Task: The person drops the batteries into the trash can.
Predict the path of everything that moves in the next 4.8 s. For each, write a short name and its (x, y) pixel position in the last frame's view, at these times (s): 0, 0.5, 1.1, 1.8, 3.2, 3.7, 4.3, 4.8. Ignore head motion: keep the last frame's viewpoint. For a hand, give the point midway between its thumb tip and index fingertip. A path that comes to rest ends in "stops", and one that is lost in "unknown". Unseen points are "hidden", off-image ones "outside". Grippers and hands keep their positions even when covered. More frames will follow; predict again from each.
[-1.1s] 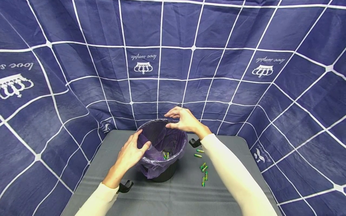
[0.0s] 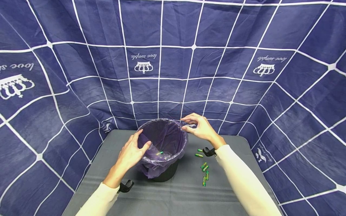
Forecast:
green and yellow battery: (204, 165) (204, 165) (204, 165) (204, 165) (204, 165) (205, 163) (205, 159) (203, 152)
right hand: (180, 125) (190, 133) (199, 149) (202, 160) (200, 168) (201, 165) (202, 162) (200, 154)

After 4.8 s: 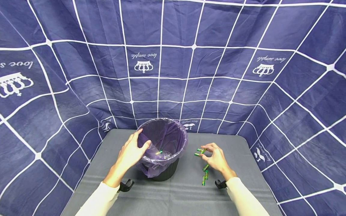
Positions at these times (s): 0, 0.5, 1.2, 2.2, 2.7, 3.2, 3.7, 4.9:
green and yellow battery: (203, 151) (200, 142) (190, 129) (175, 133) (166, 154) stops
right hand: (200, 153) (197, 144) (186, 130) (170, 126) (174, 128) (180, 131) (189, 138) (203, 162)

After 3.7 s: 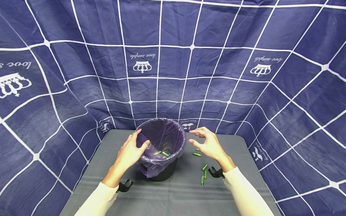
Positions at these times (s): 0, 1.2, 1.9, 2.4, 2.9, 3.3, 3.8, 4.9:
green and yellow battery: (204, 167) (204, 167) (204, 167) (204, 166) (204, 166) (204, 166) (202, 159) (193, 132)
right hand: (188, 138) (202, 162) (202, 168) (201, 170) (202, 170) (201, 169) (200, 162) (189, 134)

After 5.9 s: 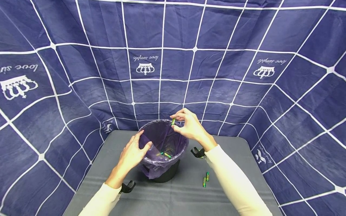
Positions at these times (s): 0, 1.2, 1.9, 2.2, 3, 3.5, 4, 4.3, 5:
green and yellow battery: (204, 182) (204, 182) (204, 182) (204, 182) (204, 182) (204, 182) (204, 182) (204, 182) (201, 172)
right hand: (170, 123) (179, 129) (194, 145) (196, 154) (199, 180) (200, 185) (202, 186) (201, 186) (199, 175)

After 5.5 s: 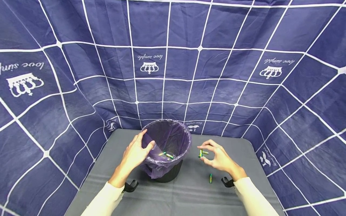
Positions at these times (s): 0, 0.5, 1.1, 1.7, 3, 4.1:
green and yellow battery: (201, 154) (195, 136) (183, 125) (177, 121) hidden hidden
right hand: (198, 156) (193, 138) (180, 127) (173, 122) (186, 131) (201, 156)

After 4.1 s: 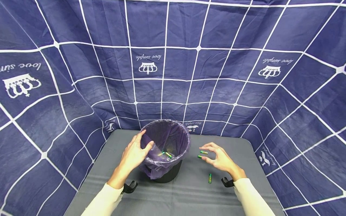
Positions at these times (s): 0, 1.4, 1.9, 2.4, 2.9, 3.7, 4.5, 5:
green and yellow battery: (210, 178) (210, 178) (210, 179) (210, 178) (207, 169) (203, 146) (186, 128) (177, 124)
right hand: (200, 156) (204, 180) (205, 183) (205, 181) (203, 172) (199, 149) (181, 130) (172, 126)

